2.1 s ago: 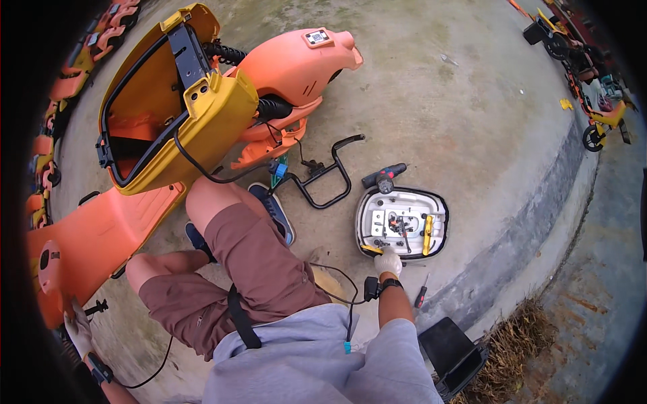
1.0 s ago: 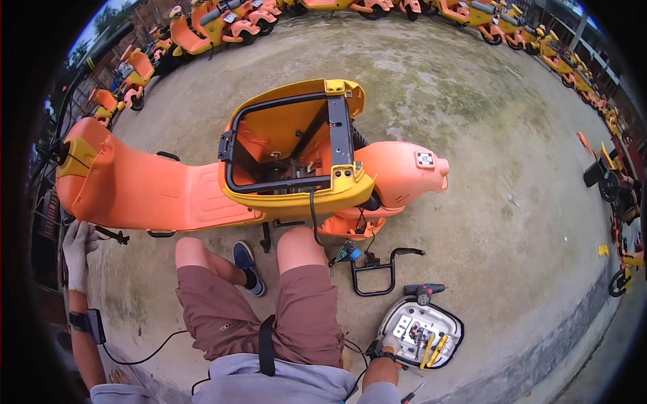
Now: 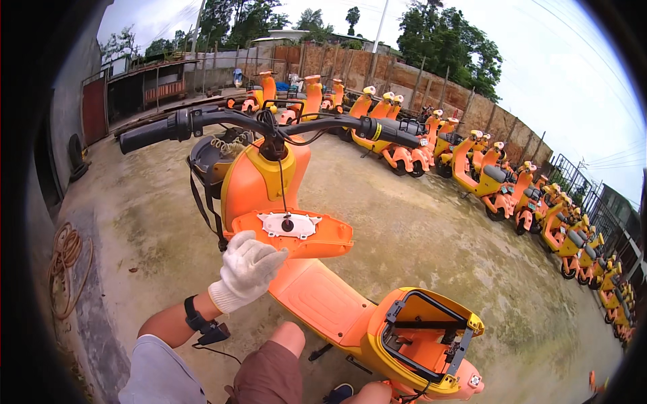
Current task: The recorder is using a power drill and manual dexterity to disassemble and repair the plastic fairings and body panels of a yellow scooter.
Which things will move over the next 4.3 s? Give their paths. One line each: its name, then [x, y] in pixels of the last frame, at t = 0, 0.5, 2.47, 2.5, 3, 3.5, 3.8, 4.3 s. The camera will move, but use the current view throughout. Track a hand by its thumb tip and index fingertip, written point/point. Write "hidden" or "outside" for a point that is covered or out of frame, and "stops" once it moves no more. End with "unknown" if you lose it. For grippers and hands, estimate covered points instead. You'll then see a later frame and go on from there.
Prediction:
orange plastic handlebar cover: [293, 235] [278, 233] [287, 247] [286, 246] [278, 244] stops
left hand: [272, 264]/[286, 253] [277, 271]/[282, 249] [243, 254]/[274, 252] [242, 253]/[273, 252] [242, 253]/[262, 225] [240, 252]/[260, 227] stops
right hand: outside outside [323, 209]/[322, 210] [321, 208]/[321, 209] [299, 180]/[306, 181] [298, 177]/[306, 181] [303, 175]/[311, 181] [302, 173]/[309, 181]

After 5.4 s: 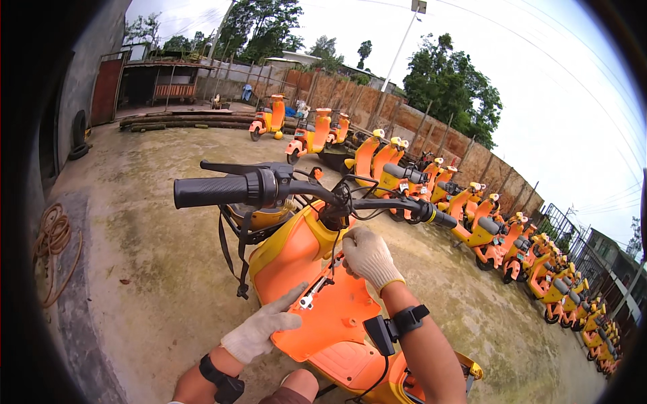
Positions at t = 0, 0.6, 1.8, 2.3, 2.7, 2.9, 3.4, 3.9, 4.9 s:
orange plastic handlebar cover: [329, 312] [332, 317] [281, 294] [292, 298] [297, 295] [303, 285] [313, 302] [316, 297] [320, 303]
left hand: [298, 323]/[307, 287] [291, 336]/[307, 292] [204, 266]/[225, 265] [148, 252]/[156, 253] [200, 336]/[233, 338] outside [294, 311]/[316, 306] [313, 330]/[325, 311] [325, 342]/[332, 323]
right hand: [351, 238]/[348, 247] [347, 253]/[347, 251] [324, 308]/[329, 319] [324, 311]/[328, 323] [321, 316]/[328, 327] [326, 314]/[331, 324] [342, 321]/[341, 333] [383, 365]/[382, 346] [341, 328]/[342, 316]

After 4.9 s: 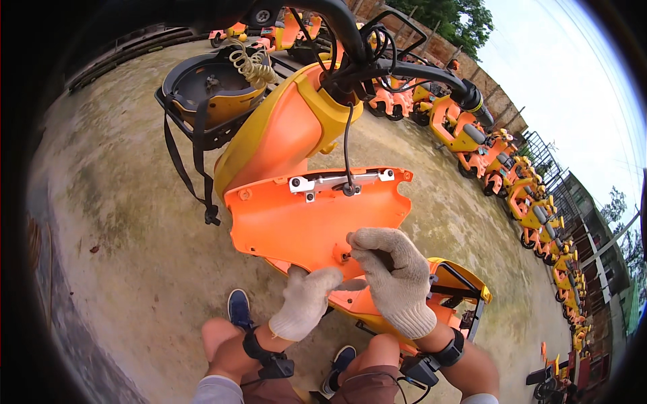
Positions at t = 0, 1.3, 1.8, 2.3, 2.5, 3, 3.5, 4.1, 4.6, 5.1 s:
orange plastic handlebar cover: [321, 220] [309, 220] [310, 220] [307, 219] [304, 217] [304, 218] [307, 217] [307, 217] [310, 220] [302, 222]
small dark screwdriver bit: [347, 257] [384, 167] [384, 172] [379, 172] hidden hidden hidden hidden hidden hidden
right hand: [358, 256]/[359, 238] [397, 161]/[395, 166] [399, 161]/[394, 170] [392, 170]/[392, 160] [384, 174]/[385, 161] [392, 170]/[384, 143] [390, 168]/[385, 144] [395, 166]/[391, 145] [389, 177]/[384, 158] [375, 176]/[383, 174]

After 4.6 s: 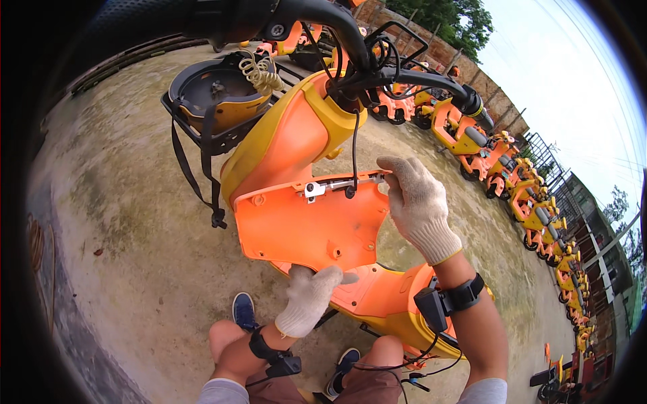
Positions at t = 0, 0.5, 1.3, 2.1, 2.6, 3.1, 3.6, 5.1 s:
orange plastic handlebar cover: [315, 222] [308, 225] [334, 226] [326, 226] [312, 224] [307, 221] [296, 214] [330, 215]
small dark screwdriver bit: hidden hidden hidden hidden hidden hidden [394, 274] [431, 326]
left hand: [334, 273]/[341, 253] [331, 273]/[334, 250] [352, 269]/[348, 263] [344, 266]/[345, 259] [334, 268]/[338, 247] [327, 271]/[334, 248] [302, 260]/[302, 231] [347, 262]/[348, 237]
right hand: [392, 181]/[387, 162] [379, 180]/[386, 178] [392, 183]/[398, 191] [387, 187]/[392, 180] [380, 182]/[388, 178] [380, 182]/[385, 177] [395, 282]/[397, 278] [442, 331]/[437, 324]

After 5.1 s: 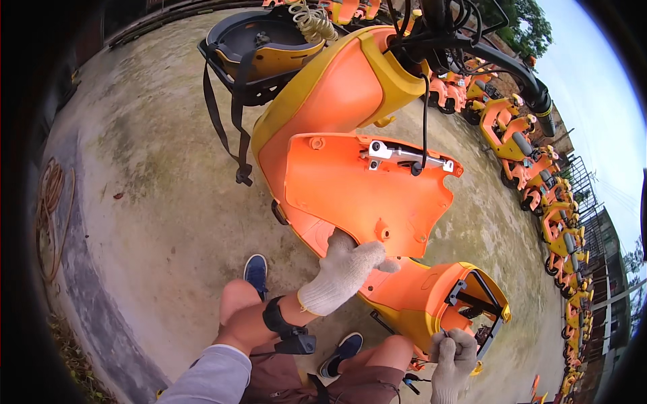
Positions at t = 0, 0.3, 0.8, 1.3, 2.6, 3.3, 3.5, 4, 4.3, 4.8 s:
orange plastic handlebar cover: [366, 192] [357, 195] [349, 195] [348, 195] [367, 195] [370, 195] [369, 191] [377, 199] [355, 195] [343, 192]
small dark screwdriver bit: [445, 332] [429, 224] [396, 166] [397, 162] [450, 211] [415, 213] [410, 215] [421, 209] [389, 166] [372, 158]
left hand: [376, 248]/[382, 220] [371, 250]/[377, 220] [368, 250]/[372, 232] [363, 245]/[363, 235] [345, 208]/[360, 198] [330, 192]/[354, 186] [330, 189]/[360, 188] [350, 217]/[373, 206] [360, 226]/[367, 203] [358, 226]/[359, 201]
right hand: [454, 341]/[451, 331] [433, 237]/[437, 225] [412, 177]/[416, 161] [410, 174]/[413, 160] [460, 225]/[460, 215] [420, 225]/[424, 214] [420, 225]/[422, 213] [439, 218]/[441, 202] [406, 177]/[408, 160] [393, 168]/[393, 156]

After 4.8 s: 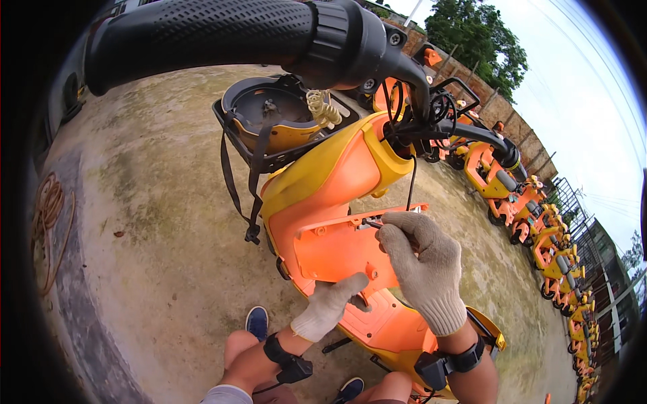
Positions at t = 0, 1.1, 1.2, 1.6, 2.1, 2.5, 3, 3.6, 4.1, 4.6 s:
left hand: [361, 278]/[360, 258] [360, 271]/[354, 257] [359, 271]/[355, 257] [359, 272]/[354, 259] [360, 266]/[353, 260] [359, 267]/[348, 254] stops
right hand: [390, 231]/[390, 221] [387, 225]/[386, 208] [391, 221]/[383, 206] [387, 219]/[385, 201] [390, 216]/[390, 194] [385, 221]/[388, 224] [386, 219]/[387, 238] [393, 231]/[393, 223] [394, 224]/[396, 213] [390, 218]/[394, 203]

